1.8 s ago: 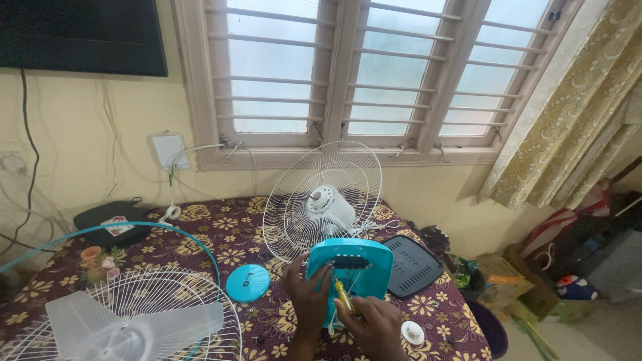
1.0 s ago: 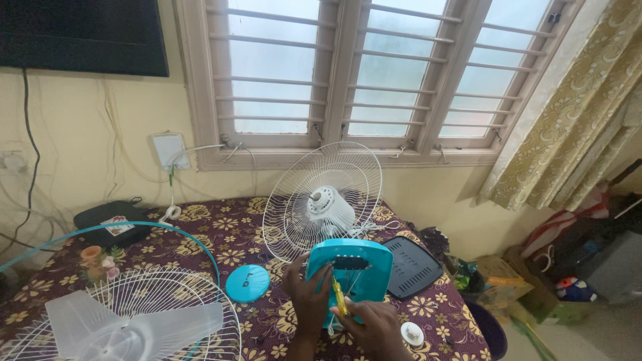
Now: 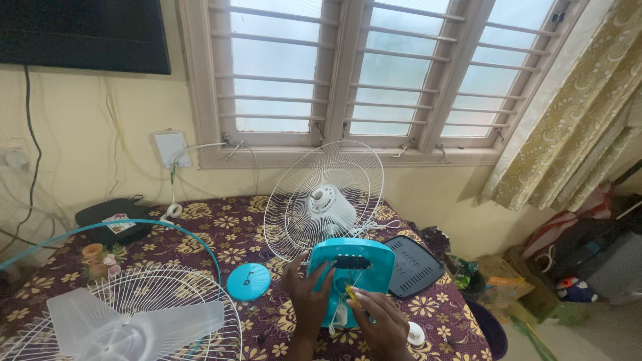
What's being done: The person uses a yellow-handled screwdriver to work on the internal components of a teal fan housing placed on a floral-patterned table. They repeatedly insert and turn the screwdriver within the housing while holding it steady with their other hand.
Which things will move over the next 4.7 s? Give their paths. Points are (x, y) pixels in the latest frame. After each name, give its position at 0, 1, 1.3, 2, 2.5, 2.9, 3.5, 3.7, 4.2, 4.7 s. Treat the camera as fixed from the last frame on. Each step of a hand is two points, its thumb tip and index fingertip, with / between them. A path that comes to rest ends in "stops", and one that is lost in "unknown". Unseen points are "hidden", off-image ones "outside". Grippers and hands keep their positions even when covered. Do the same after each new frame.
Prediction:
yellow-handled screwdriver: (349, 291) (342, 288) (343, 288) (342, 288) (340, 289) (340, 295) (336, 294) (333, 293) (333, 297) (333, 291)
left hand: (333, 274)/(325, 264) (327, 270)/(321, 272) (326, 270)/(326, 266) (325, 270)/(325, 263) (327, 269)/(326, 263) (329, 271)/(326, 264) (337, 287)/(334, 275) (335, 289)/(332, 273) (338, 286)/(332, 275) (341, 291)/(336, 273)
right hand: (348, 305)/(357, 295) (342, 310)/(350, 301) (342, 310)/(350, 301) (344, 310)/(350, 301) (342, 312)/(347, 304) (332, 310)/(349, 313) (325, 316)/(340, 310) (332, 319)/(330, 302) (326, 314)/(341, 312) (334, 324)/(327, 308)

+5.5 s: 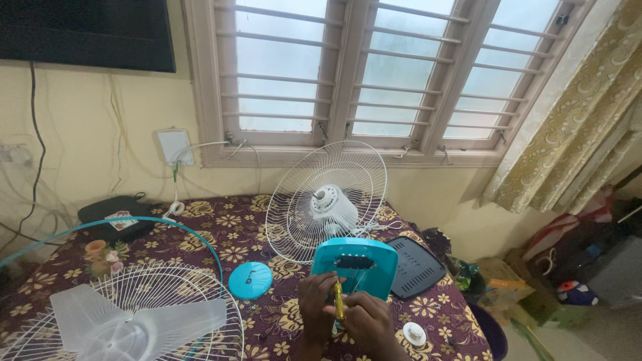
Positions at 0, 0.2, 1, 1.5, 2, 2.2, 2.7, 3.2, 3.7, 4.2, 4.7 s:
left hand: (340, 286)/(335, 279) (339, 286)/(335, 277) (341, 285)/(337, 276) (339, 286)/(335, 274) (342, 288)/(335, 273) (339, 285)/(334, 276) (339, 287)/(336, 274) (341, 283)/(335, 273) (342, 285)/(337, 272) (334, 274)/(328, 264) (333, 273)/(333, 262)
right hand: (326, 313)/(347, 313) (329, 318)/(340, 304) (329, 313)/(346, 308) (337, 317)/(329, 303) (333, 312)/(339, 307) (332, 309)/(348, 312) (340, 312)/(338, 297) (337, 310)/(337, 300) (331, 303)/(343, 297) (342, 306)/(342, 294) (349, 312)/(347, 299)

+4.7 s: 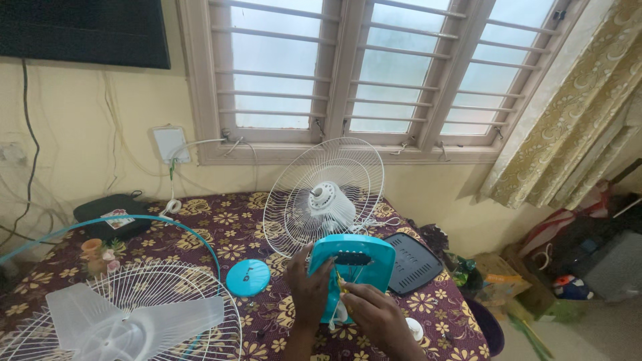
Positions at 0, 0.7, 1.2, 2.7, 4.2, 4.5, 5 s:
right hand: (347, 309)/(345, 295) (343, 308)/(342, 294) (332, 302)/(350, 310) (335, 296)/(344, 304) (341, 299)/(346, 282) (341, 302)/(343, 282) (337, 304)/(342, 287)

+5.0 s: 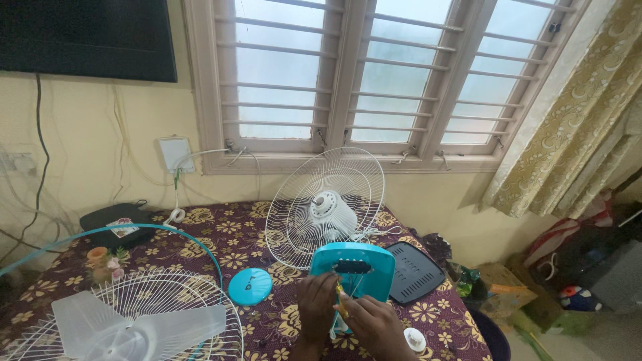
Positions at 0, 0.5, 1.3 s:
left hand: (339, 286)/(336, 276) (339, 291)/(338, 275) (327, 272)/(327, 265)

